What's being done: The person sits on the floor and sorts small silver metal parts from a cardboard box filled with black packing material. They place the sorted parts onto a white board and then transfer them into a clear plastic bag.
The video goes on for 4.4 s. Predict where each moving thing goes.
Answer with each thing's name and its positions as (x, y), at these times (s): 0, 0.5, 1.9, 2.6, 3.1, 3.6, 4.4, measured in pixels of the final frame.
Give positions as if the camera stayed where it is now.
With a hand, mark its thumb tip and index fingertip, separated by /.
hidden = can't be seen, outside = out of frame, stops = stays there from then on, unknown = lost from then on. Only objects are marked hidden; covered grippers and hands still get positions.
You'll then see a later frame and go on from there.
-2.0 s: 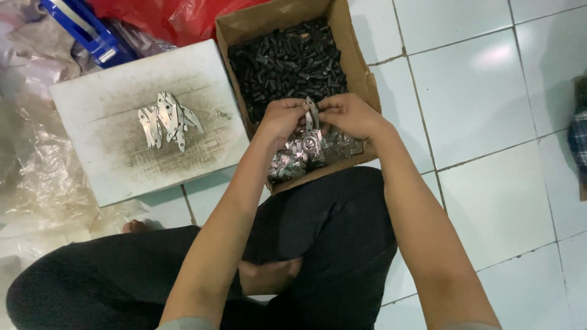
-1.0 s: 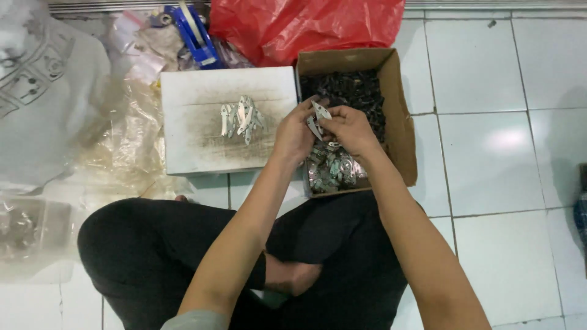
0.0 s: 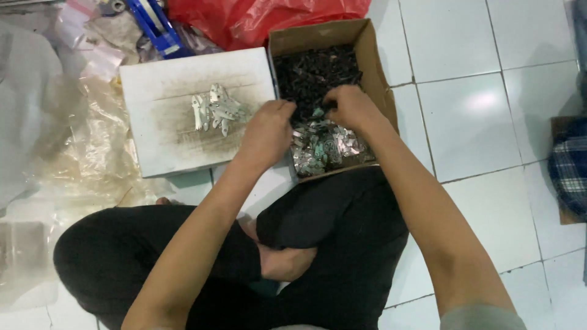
left hand: (284, 121)/(294, 108) (313, 160)/(314, 162) (302, 92)/(306, 92) (300, 106)/(301, 109) (302, 144)/(303, 145) (309, 132)/(308, 138) (309, 118)/(315, 113)
right hand: (331, 112)/(325, 102) (351, 141)/(342, 138) (313, 167)/(295, 138) (333, 134)/(329, 125) (342, 131)/(335, 123) (340, 128)/(335, 123) (321, 142)/(323, 135)

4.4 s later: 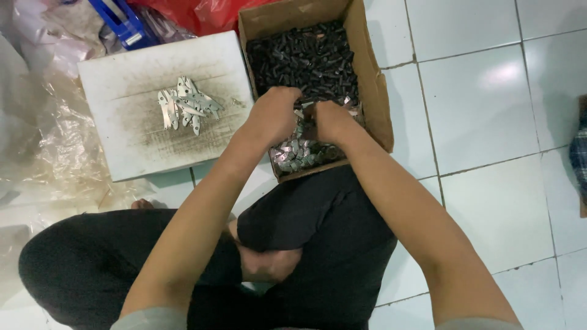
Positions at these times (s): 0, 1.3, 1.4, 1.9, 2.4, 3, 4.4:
left hand: (289, 108)/(297, 102) (227, 144)/(226, 125) (268, 138)/(267, 135) (297, 141)/(297, 139) (304, 131)/(303, 122) (307, 139)/(306, 127) (319, 127)/(322, 124)
right hand: (309, 133)/(312, 124) (316, 108)/(316, 92) (346, 130)/(351, 113) (339, 140)/(339, 114) (350, 113)/(345, 102) (334, 129)/(334, 118) (336, 120)/(332, 116)

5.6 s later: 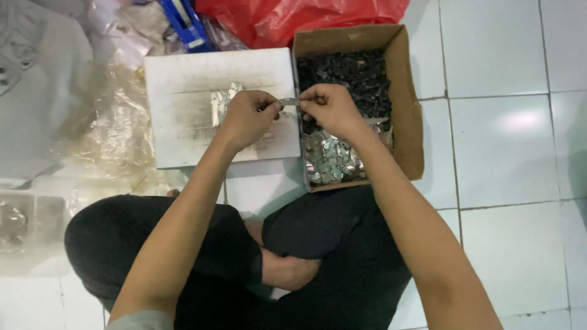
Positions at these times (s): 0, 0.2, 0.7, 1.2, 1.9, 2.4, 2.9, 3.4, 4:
single flat silver metal plate: (288, 102) (246, 106) hidden hidden hidden hidden hidden hidden hidden
small clear plastic bag: hidden hidden hidden hidden (81, 131) outside (42, 212) (181, 262) (259, 239)
left hand: (276, 105)/(279, 104) (229, 106)/(225, 101) (153, 122)/(155, 119) (85, 118)/(96, 118) (58, 128)/(68, 122) outside (15, 214)/(27, 215) (166, 313)/(102, 285) (248, 243)/(253, 227)
right hand: (303, 103)/(300, 98) (262, 108)/(259, 101) (214, 133)/(212, 117) (171, 154)/(169, 144) (108, 164)/(125, 137) (145, 149)/(148, 142) (97, 216)/(101, 205) (213, 237)/(220, 229) (262, 225)/(261, 217)

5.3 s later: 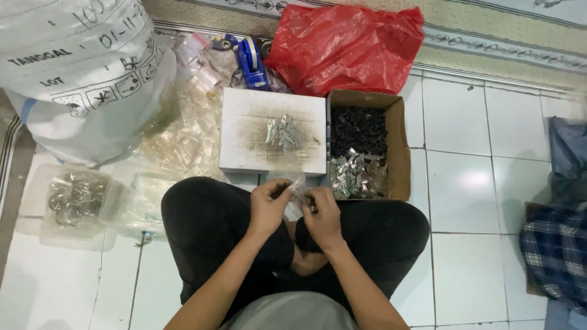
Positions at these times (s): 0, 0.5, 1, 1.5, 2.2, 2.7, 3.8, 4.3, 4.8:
small clear plastic bag: (293, 188) (291, 187) (294, 171) (303, 183) (302, 170) (297, 166) (253, 123) (259, 128) (261, 127)
left hand: (292, 189)/(292, 184) (294, 192)/(290, 185) (291, 189)/(286, 179) (299, 187)/(299, 186) (286, 179)/(288, 173) (286, 181)/(285, 175) (241, 127)/(240, 119) (256, 130)/(250, 131) (251, 126)/(249, 125)
right hand: (305, 201)/(306, 195) (298, 190)/(297, 173) (305, 186)/(313, 167) (310, 183)/(312, 176) (314, 175)/(328, 149) (309, 169)/(318, 150) (273, 147)/(307, 134) (274, 141)/(287, 129) (280, 139)/(291, 129)

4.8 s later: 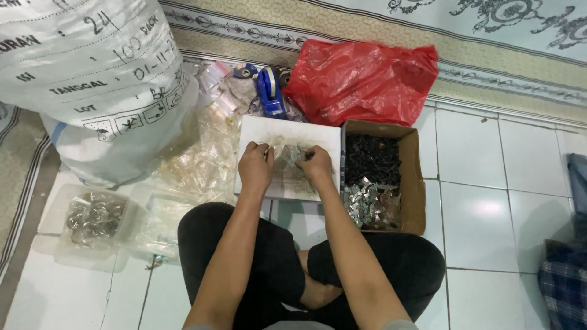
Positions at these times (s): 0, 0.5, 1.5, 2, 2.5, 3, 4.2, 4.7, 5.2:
left hand: (270, 150)/(268, 149) (273, 153)/(272, 148) (282, 151)/(273, 140) (276, 161)/(272, 155) (279, 160)/(274, 163) (274, 158)/(274, 156) (267, 144)/(267, 138) (273, 152)/(272, 148) (273, 152)/(272, 148)
right hand: (297, 163)/(308, 153) (302, 153)/(310, 149) (293, 143)/(294, 136) (289, 167)/(311, 160) (299, 163)/(300, 157) (299, 160)/(303, 153) (284, 168)/(310, 154) (292, 164)/(296, 155) (293, 161)/(292, 156)

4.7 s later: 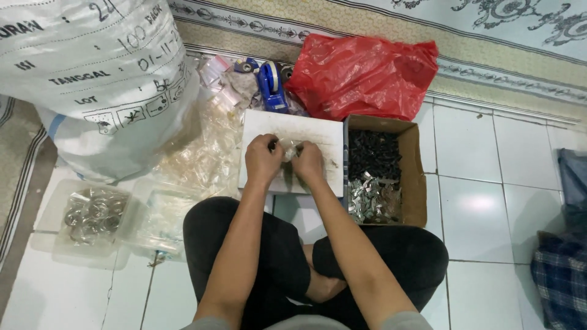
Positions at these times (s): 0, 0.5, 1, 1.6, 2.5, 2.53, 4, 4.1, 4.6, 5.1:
pile of flat silver metal plates: (291, 152) hidden hidden hidden hidden hidden (271, 141) (274, 139) (278, 139) hidden
small clear plastic bag: (288, 148) (287, 151) (292, 155) (291, 153) (295, 158) (296, 159) (285, 151) (285, 149) (288, 146) (287, 153)
left hand: (278, 144)/(276, 141) (278, 144)/(277, 141) (286, 146)/(288, 143) (277, 138)/(278, 135) (284, 156)/(282, 150) (284, 156)/(282, 149) (281, 160)/(279, 153) (282, 158)/(280, 151) (285, 165)/(283, 152) (286, 161)/(285, 150)
right hand: (295, 157)/(299, 149) (297, 154)/(295, 149) (296, 155)/(293, 146) (299, 166)/(317, 162) (312, 160)/(316, 154) (311, 162)/(315, 157) (305, 168)/(306, 164) (294, 163)/(292, 159) (293, 162)/(303, 139) (299, 149)/(299, 146)

